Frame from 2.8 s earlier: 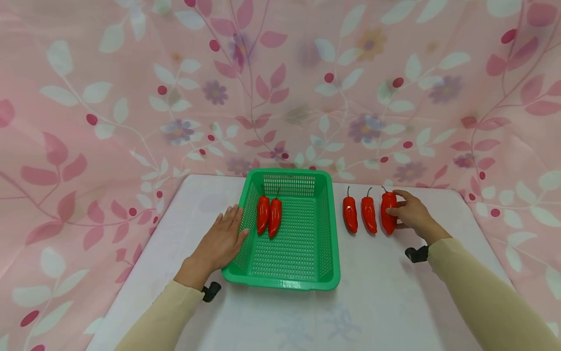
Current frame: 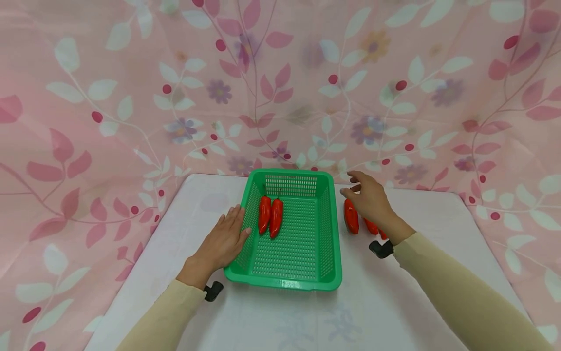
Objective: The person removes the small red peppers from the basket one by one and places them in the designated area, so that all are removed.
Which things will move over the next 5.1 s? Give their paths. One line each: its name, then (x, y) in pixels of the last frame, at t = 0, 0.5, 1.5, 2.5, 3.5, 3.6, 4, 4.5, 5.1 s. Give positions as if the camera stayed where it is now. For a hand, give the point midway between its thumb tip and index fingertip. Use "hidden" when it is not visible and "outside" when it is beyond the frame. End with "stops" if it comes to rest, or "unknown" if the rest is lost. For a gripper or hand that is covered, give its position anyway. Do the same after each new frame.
small red pepper: (277, 217) (277, 217) (277, 217) (276, 213) (278, 202) (279, 200) (285, 196) (289, 200) (307, 199)
right hand: (344, 181) (295, 174) (277, 202) (274, 205) (276, 191) (277, 189) (282, 185) (286, 189) (305, 187)

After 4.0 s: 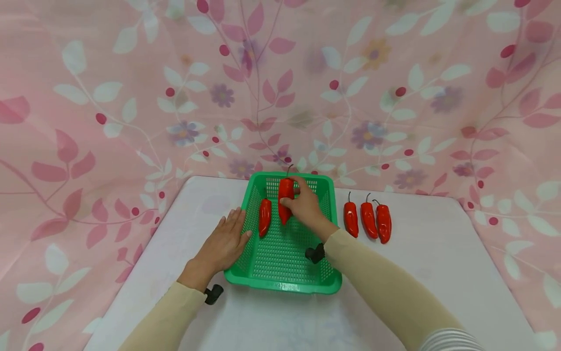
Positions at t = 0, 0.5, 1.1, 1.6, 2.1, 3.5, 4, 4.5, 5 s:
small red pepper: (286, 199) (290, 202) (308, 202) (317, 203) (327, 202) (376, 202) (389, 206) (397, 213) (399, 220)
right hand: (283, 188) (287, 192) (306, 190) (318, 190) (328, 190) (376, 193) (390, 199) (398, 207) (402, 213)

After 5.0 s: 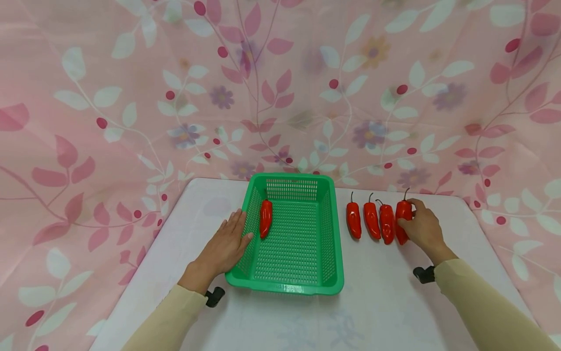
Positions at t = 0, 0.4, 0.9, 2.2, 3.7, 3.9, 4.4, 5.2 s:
right hand: (406, 213) (406, 215) (406, 216) (397, 213) (279, 187) (273, 192) (267, 200) (262, 208)

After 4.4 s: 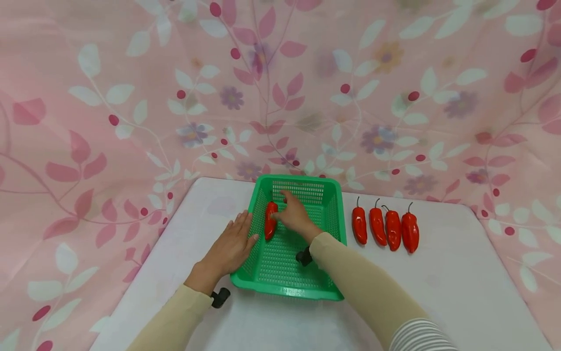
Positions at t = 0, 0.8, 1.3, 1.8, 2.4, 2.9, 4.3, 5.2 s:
small red pepper: (271, 220) (270, 220) (268, 215) (271, 212) (275, 205) (276, 203) (317, 206) (357, 208)
right hand: (274, 202) (267, 210) (266, 205) (268, 201) (272, 195) (273, 192) (315, 193) (356, 196)

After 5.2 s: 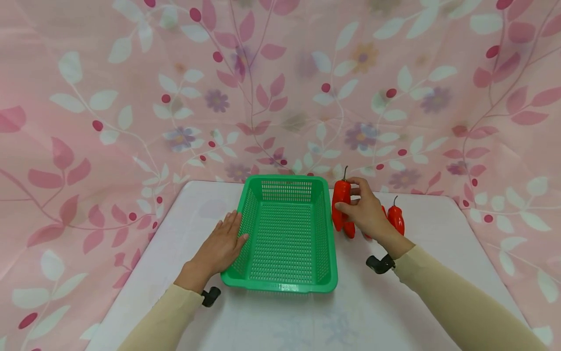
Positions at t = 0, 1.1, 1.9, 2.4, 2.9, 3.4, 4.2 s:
small red pepper: (341, 203) (390, 205) (407, 213) (412, 222) stops
right hand: (341, 192) (390, 197) (408, 204) (416, 214) (415, 218) (413, 217) (417, 220)

